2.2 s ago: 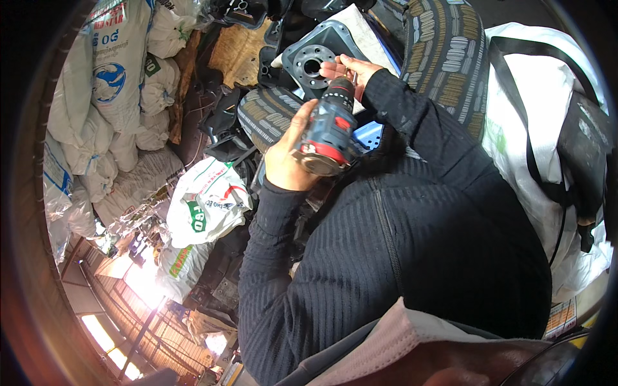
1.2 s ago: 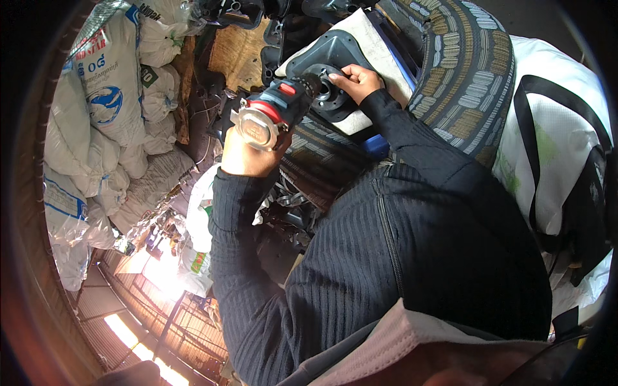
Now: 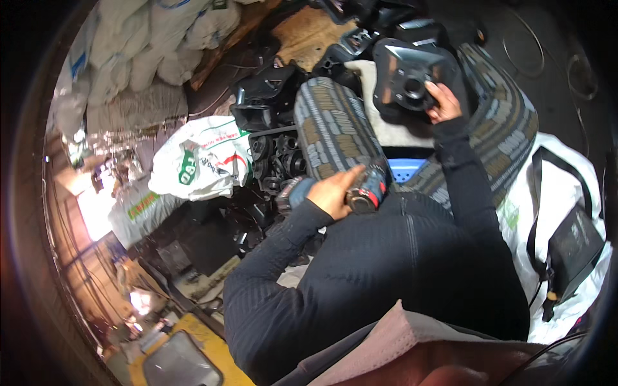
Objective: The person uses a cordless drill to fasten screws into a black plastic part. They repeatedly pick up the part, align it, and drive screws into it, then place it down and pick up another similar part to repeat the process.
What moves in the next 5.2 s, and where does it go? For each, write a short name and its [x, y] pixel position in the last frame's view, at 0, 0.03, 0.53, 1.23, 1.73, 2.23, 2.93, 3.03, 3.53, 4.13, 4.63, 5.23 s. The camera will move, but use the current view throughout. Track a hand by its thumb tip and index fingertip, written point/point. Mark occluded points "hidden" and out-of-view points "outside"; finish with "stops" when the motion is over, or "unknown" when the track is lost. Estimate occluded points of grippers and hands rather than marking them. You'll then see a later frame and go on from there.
blue and red cordless drill: [365, 189] [368, 188] [367, 184] [367, 184] [367, 184] [367, 184] [367, 184] [367, 184] [367, 184] [366, 182] [348, 155] [341, 140]
black plastic horn with flange: [413, 79] [416, 80] [275, 47] [288, 51] stops
black plastic horn: hidden hidden hidden [335, 57] [330, 49] [398, 89] [396, 105] [396, 105] [409, 96] stops
left hand: [349, 202]/[358, 164] [347, 205]/[359, 167] [265, 65]/[267, 70] [329, 65]/[323, 60] [330, 56]/[324, 55] [418, 96]/[415, 88] [260, 144]/[255, 141] [252, 141]/[248, 138] [406, 100]/[405, 91] [351, 194]/[357, 157] [356, 169]/[355, 150] [346, 157]/[349, 134]
right hand: [424, 87]/[424, 90] [431, 87]/[428, 88] [427, 54]/[410, 58] [420, 105]/[414, 107] [416, 96]/[412, 99] [450, 78]/[448, 72] [422, 98]/[415, 94] [447, 92]/[444, 77] [452, 91]/[450, 79] [436, 94]/[433, 84] [417, 96]/[413, 88] [436, 84]/[430, 82]

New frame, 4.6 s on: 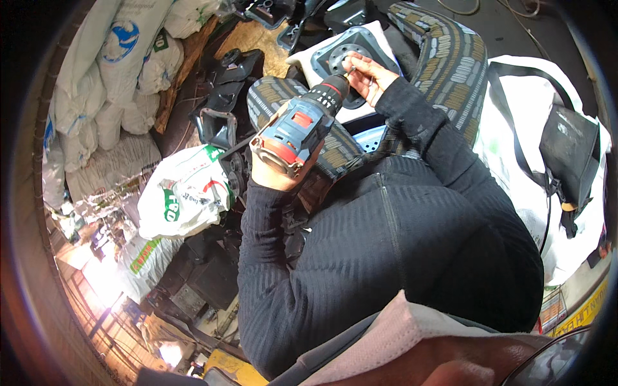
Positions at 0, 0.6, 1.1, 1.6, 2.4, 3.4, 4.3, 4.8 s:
blue and red cordless drill: [297, 127] [289, 117] [290, 91] [285, 75] [297, 63] [325, 91] [347, 132] [296, 103]
black plastic horn: [350, 64] [350, 64] [351, 67] [353, 63] [357, 61] [361, 59] [361, 59] [355, 64]
left hand: [314, 144]/[307, 124] [303, 137]/[299, 114] [298, 116]/[289, 91] [298, 102]/[283, 82] [301, 90]/[290, 68] [333, 122]/[330, 99] [340, 148]/[338, 120] [302, 132]/[280, 101]
right hand: [357, 62]/[352, 57] [376, 49]/[371, 50] [349, 56]/[356, 63] [347, 55]/[353, 62] [353, 60]/[359, 65] [378, 76]/[368, 52] [361, 76]/[352, 64] [357, 40]/[358, 48]

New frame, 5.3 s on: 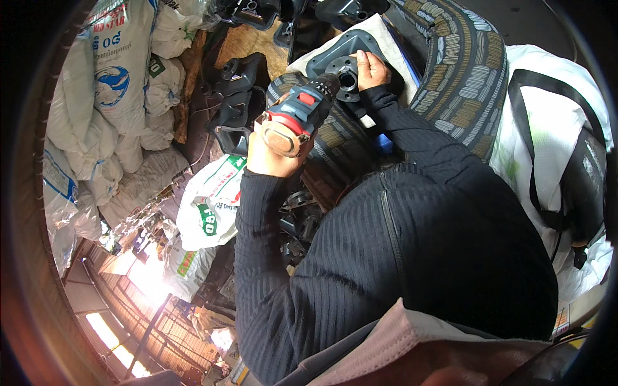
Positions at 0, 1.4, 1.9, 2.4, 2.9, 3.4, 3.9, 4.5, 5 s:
blue and red cordless drill: [297, 114] [303, 83] [311, 100] [343, 168] [350, 164] [352, 168] [345, 160] [341, 151] [309, 164]
black plastic horn: [348, 68] [360, 61] [350, 62] [350, 74] stops
left hand: [311, 137]/[295, 106] [299, 106]/[309, 87] [308, 129]/[300, 121] [338, 186]/[334, 153] [339, 183]/[338, 146] [343, 187]/[339, 150] [337, 176]/[336, 143] [334, 171]/[334, 138] [318, 184]/[311, 168]
right hand: [360, 52]/[353, 56] [364, 61]/[356, 63] [352, 56]/[348, 60] [449, 118]/[448, 106] [595, 142]/[597, 138] unknown

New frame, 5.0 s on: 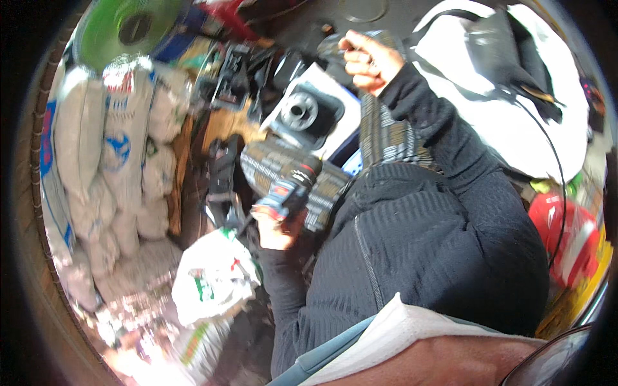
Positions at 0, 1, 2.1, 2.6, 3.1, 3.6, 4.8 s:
blue and red cordless drill: [288, 193] [265, 181] [271, 163] [274, 153] [279, 156] [278, 157] [273, 170]
round black flange with holes: [298, 111] [298, 111] [300, 119] [299, 125] [299, 127] [296, 113] [296, 113]
handful of silver screws: [476, 63] [330, 133] [337, 112] [334, 113] [331, 114] [329, 115] [331, 131]
left hand: [300, 210]/[291, 196] [286, 195]/[278, 190] [287, 179]/[270, 164] [281, 170]/[272, 161] [287, 172]/[282, 164] [303, 170]/[291, 157] [293, 185]/[282, 177]
right hand: [355, 35]/[343, 48] [313, 128]/[307, 131] [323, 97]/[315, 102] [306, 114]/[309, 114] [307, 116]/[312, 116] [319, 100]/[307, 105] [310, 121]/[305, 127]

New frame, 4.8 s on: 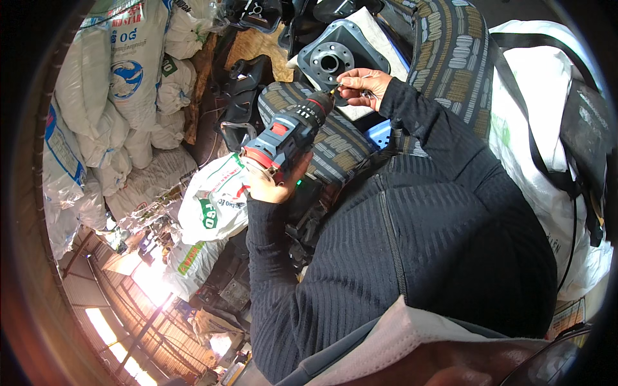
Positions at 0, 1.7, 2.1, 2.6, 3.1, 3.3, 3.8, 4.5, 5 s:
blue and red cordless drill: [285, 138] [303, 98] [308, 94] [315, 96] [341, 166] stops
black plastic horn: [340, 60] [338, 62] [341, 63] [342, 64] [322, 60] [286, 115] [230, 133] stops
round black flange with holes: [330, 63] [328, 72] [329, 73] [331, 73] [340, 54] [297, 93] hidden hidden hidden
handful of silver screws: [367, 95] hidden hidden hidden hidden hidden [388, 51] hidden hidden
left hand: [305, 156]/[295, 144] [313, 118]/[304, 106] [311, 118]/[308, 92] [317, 116]/[313, 90] [317, 177]/[302, 143] [272, 144]/[277, 135] [219, 142]/[209, 150] [300, 75]/[294, 77] [222, 75]/[222, 74]
right hand: [344, 78]/[338, 81] [340, 58]/[345, 69] [340, 60]/[345, 72] [344, 58]/[348, 70] [351, 39]/[349, 50] [310, 68]/[312, 83] [374, 35]/[366, 36] [360, 37]/[352, 40] [362, 29]/[354, 30]

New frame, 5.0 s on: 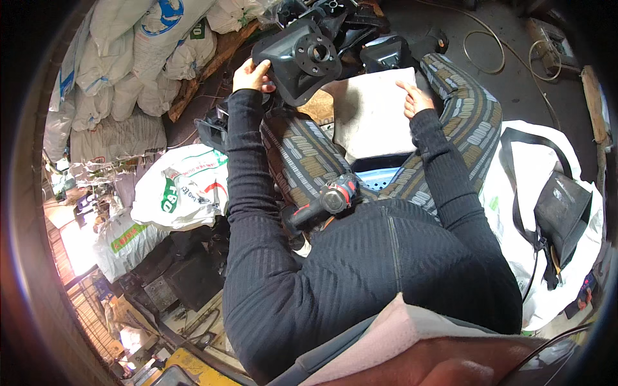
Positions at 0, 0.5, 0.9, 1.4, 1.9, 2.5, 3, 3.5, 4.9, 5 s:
blue and red cordless drill: [333, 198] [333, 198] [333, 198] [333, 198] [333, 198] [333, 198] [333, 198] [311, 162] [320, 145] [321, 150]
black plastic horn with flange: [299, 60] [245, 97] [253, 97] stops
black plastic horn: [331, 61] [331, 61] [338, 56] [373, 102] [392, 99] [378, 105] stops
round black flange with holes: hidden hidden hidden hidden hidden [355, 106] [376, 106] stops
handful of silver screws: hidden [416, 111] [412, 107] [439, 102] [436, 111] [412, 127] [407, 135] [398, 127] [388, 142] [392, 139]
left hand: [267, 61]/[264, 61] [279, 88]/[271, 87] [337, 71]/[331, 62] [388, 143]/[401, 122] [238, 188]/[233, 186] [345, 116]/[344, 106] [325, 173]/[328, 151] [323, 188]/[321, 163] [327, 175]/[323, 155] [329, 178]/[325, 156]
right hand: [404, 85]/[396, 83] [412, 96]/[406, 90] [413, 96]/[406, 89] [439, 87]/[431, 77] [420, 92]/[410, 83] [412, 109]/[406, 104] [401, 117]/[389, 110] [401, 110]/[387, 101] [381, 121]/[371, 118] [385, 116]/[377, 114]

